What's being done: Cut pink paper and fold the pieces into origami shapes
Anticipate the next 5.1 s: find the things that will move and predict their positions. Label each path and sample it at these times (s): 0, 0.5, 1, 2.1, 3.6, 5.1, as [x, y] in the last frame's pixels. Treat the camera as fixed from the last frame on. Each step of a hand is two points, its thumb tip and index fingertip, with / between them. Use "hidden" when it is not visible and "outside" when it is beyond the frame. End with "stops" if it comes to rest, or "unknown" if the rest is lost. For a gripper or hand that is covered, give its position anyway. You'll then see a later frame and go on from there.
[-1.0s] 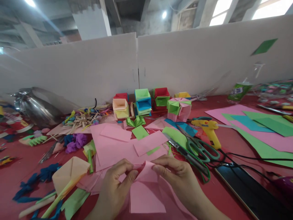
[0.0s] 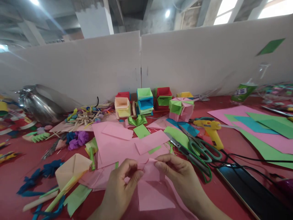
pink origami paper piece: [152, 185] [152, 186] [150, 191] [150, 187] [146, 173] [148, 177]
left hand: [141, 170]/[140, 172] [148, 175]/[146, 183] unknown
right hand: [154, 162]/[154, 164] [152, 166]/[150, 161] [150, 171]/[148, 164] [150, 172]/[149, 171] [152, 171]/[153, 173] [149, 173]/[151, 176]

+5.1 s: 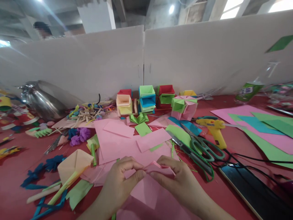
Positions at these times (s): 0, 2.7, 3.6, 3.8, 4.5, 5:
pink origami paper piece: [149, 174] [139, 160] [151, 178] [152, 170] [148, 167] [147, 173]
left hand: [146, 170]/[146, 174] [141, 161]/[145, 168] [154, 181]/[154, 186] [155, 178]/[150, 185] [153, 174]/[152, 177] [147, 162]/[150, 165]

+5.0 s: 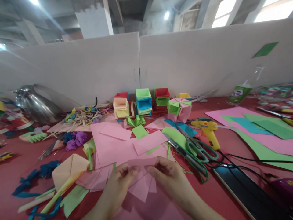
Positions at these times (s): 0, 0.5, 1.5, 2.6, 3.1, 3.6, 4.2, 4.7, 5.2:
pink origami paper piece: [143, 175] [142, 172] [142, 170] [142, 171] [145, 172] [147, 179] [150, 183] stops
right hand: [148, 165]/[147, 167] [155, 160]/[154, 159] [151, 165]/[151, 172] [151, 170]/[145, 167] [154, 167]/[146, 165] [154, 182]/[139, 170] [150, 190]/[138, 177] [154, 194]/[142, 187] [147, 195]/[142, 190]

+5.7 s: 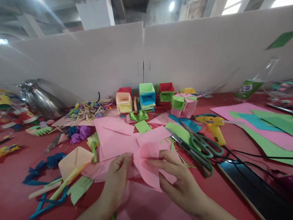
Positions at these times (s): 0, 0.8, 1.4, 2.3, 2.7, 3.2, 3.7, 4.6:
pink origami paper piece: [150, 164] [147, 164] [154, 168] [151, 162] [155, 165] [154, 160] stops
left hand: [133, 154]/[135, 166] [134, 155]/[135, 161] [139, 159]/[142, 156] [140, 161]/[144, 156] [144, 165]/[147, 158] [145, 167]/[146, 166] [143, 161]/[143, 158] [142, 159]/[143, 174]
right hand: [160, 172]/[144, 164] [154, 163]/[157, 169] [165, 159]/[156, 157] [161, 163]/[152, 158] [156, 164]/[151, 160] [157, 162]/[153, 164] [159, 156]/[157, 157] [157, 165]/[149, 164]

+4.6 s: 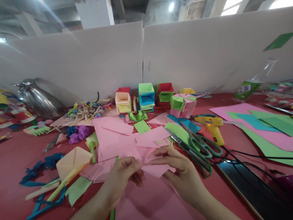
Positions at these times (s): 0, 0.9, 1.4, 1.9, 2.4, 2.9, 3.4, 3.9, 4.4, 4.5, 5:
pink origami paper piece: [153, 161] [146, 158] [146, 156] [146, 158] [149, 162] [152, 163] [150, 167] [150, 161] [152, 173] [152, 173] [149, 179]
left hand: [142, 159]/[142, 174] [141, 159]/[148, 165] [145, 162]/[149, 174] [137, 156]/[142, 161] [137, 157]/[142, 168] [141, 160]/[138, 170] [139, 155]/[137, 169] [133, 152]/[134, 164] [147, 169]/[148, 171] stops
right hand: [156, 166]/[148, 165] [146, 175]/[149, 173] [150, 170]/[146, 167] [163, 161]/[154, 148] [159, 161]/[152, 155] [160, 150]/[158, 157] [157, 158]/[155, 157] [154, 175]/[148, 170] [154, 163]/[152, 153] [155, 162]/[152, 155] [151, 168]/[148, 169]

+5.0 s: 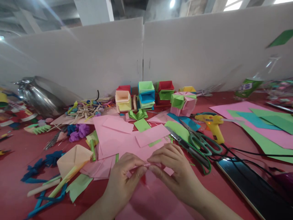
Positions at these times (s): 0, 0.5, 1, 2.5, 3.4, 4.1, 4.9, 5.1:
pink origami paper piece: [149, 176] [147, 181] [147, 179] [152, 161] [149, 160] [148, 162] [150, 155] [150, 156]
left hand: [146, 166]/[148, 169] [145, 166]/[145, 171] [143, 164]/[143, 169] [139, 158]/[140, 147] [140, 155]/[139, 166] [139, 154]/[137, 155] [138, 157]/[142, 153] [138, 159]/[142, 154]
right hand: [151, 165]/[148, 166] [153, 165]/[151, 170] [149, 171]/[145, 164] [158, 155]/[159, 145] [153, 160]/[155, 163] [150, 165]/[155, 173] [166, 155]/[156, 156] [167, 156]/[157, 159]

